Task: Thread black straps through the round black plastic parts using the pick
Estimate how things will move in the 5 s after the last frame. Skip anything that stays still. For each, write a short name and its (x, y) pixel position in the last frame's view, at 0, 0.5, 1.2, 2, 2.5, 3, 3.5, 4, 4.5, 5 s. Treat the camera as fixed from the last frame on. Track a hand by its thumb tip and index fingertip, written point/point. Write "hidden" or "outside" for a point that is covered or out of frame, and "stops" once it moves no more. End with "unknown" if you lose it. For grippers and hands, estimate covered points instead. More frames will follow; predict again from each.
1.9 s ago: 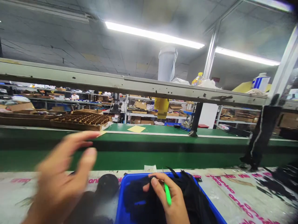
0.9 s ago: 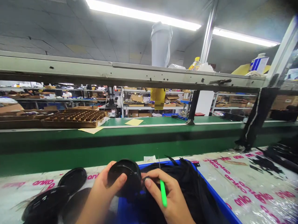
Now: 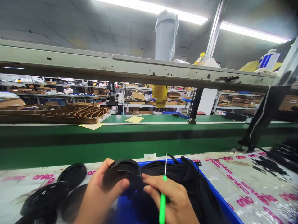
green-handled pick: (163, 198) (164, 190) (162, 192) (171, 177) (175, 205) (167, 174) (164, 176) (166, 175) (167, 177) (169, 182)
round black plastic part: (123, 178) (124, 179) (119, 179) (128, 181) (124, 180) (125, 181) (124, 183) (124, 183) (121, 183) (121, 184)
black strap: (143, 191) (143, 190) (140, 187) (151, 179) (147, 183) (147, 186) stops
left hand: (132, 175)/(120, 173) (127, 171)/(122, 171) (125, 170)/(120, 173) (132, 173)/(129, 167) (131, 171)/(123, 166) (127, 172)/(124, 164) (128, 172)/(127, 166) (128, 169)/(130, 166) (129, 170)/(131, 166) (126, 168)/(131, 168)
right hand: (145, 188)/(139, 183) (145, 179)/(144, 185) (143, 180)/(141, 184) (158, 166)/(151, 165) (164, 186)/(146, 192) (160, 163)/(163, 176) (158, 165)/(161, 178) (160, 161)/(160, 176) (163, 161)/(157, 183) (164, 164)/(155, 186)

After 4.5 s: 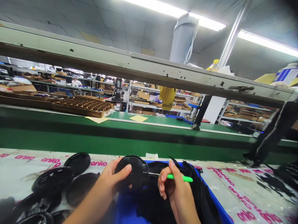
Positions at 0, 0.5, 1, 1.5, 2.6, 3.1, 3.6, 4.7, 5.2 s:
green-handled pick: (172, 177) (174, 182) (179, 199) (162, 182) hidden hidden (156, 175) (155, 184) (157, 184)
black strap: (150, 184) (150, 184) (145, 181) (149, 193) hidden hidden hidden hidden hidden
black strap: hidden hidden hidden hidden hidden (142, 179) (142, 175) (137, 173) (140, 178)
left hand: (136, 164)/(136, 162) (133, 162)/(136, 163) (132, 162)/(130, 164) (138, 169)/(138, 165) (137, 202)/(138, 198) (139, 180)/(140, 179) (140, 198)/(153, 195) (137, 170)/(135, 164) (139, 174)/(135, 162)
right hand: (169, 160)/(161, 181) (170, 164)/(159, 184) (178, 185)/(154, 188) (147, 178)/(153, 185) unknown

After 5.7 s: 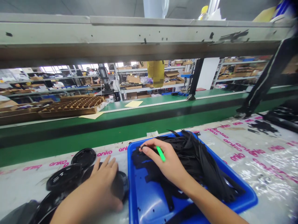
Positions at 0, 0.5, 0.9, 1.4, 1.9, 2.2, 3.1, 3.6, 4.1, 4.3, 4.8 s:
green-handled pick: (160, 152) (162, 157) (162, 163) (170, 157) (168, 149) (170, 153) (171, 170) (175, 152) (172, 148) (167, 147) (180, 162)
round black plastic part: (116, 187) (125, 152) (124, 151) (127, 154) (128, 155) (129, 162) (121, 158) (123, 160) (127, 159) (130, 162) (121, 157)
black strap: (143, 153) (142, 159) (139, 157) (146, 155) (147, 153) (150, 159) (143, 160) (146, 160) (149, 153) (152, 153) (141, 147)
left hand: (117, 201)/(117, 165) (130, 159)/(125, 138) (127, 156)/(126, 137) (127, 160)/(122, 147) (130, 154)/(125, 145) (132, 156)/(126, 145) (128, 149)/(126, 147) (129, 152)/(129, 148) (128, 152)/(125, 144) (130, 155)/(129, 146) (127, 147)/(127, 146)
right hand: (144, 148)/(140, 150) (142, 154)/(140, 153) (142, 157)/(137, 155) (147, 152)/(142, 150) (148, 149)/(145, 152) (150, 155)/(151, 161) (163, 155)/(155, 171) (162, 137)/(161, 159) (163, 135)/(164, 156) (158, 135)/(167, 150) (168, 146)/(155, 165)

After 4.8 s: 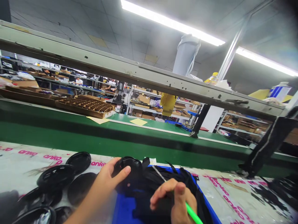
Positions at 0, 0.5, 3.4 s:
green-handled pick: (183, 202) (165, 185) (165, 159)
round black plastic part: (128, 175) (136, 188) hidden
black strap: (144, 171) (152, 201) hidden
left hand: (133, 166)/(130, 165) (139, 180)/(138, 172) (146, 146)/(156, 139)
right hand: (174, 180)/(156, 196) (148, 183)/(156, 188) (153, 148)/(146, 146)

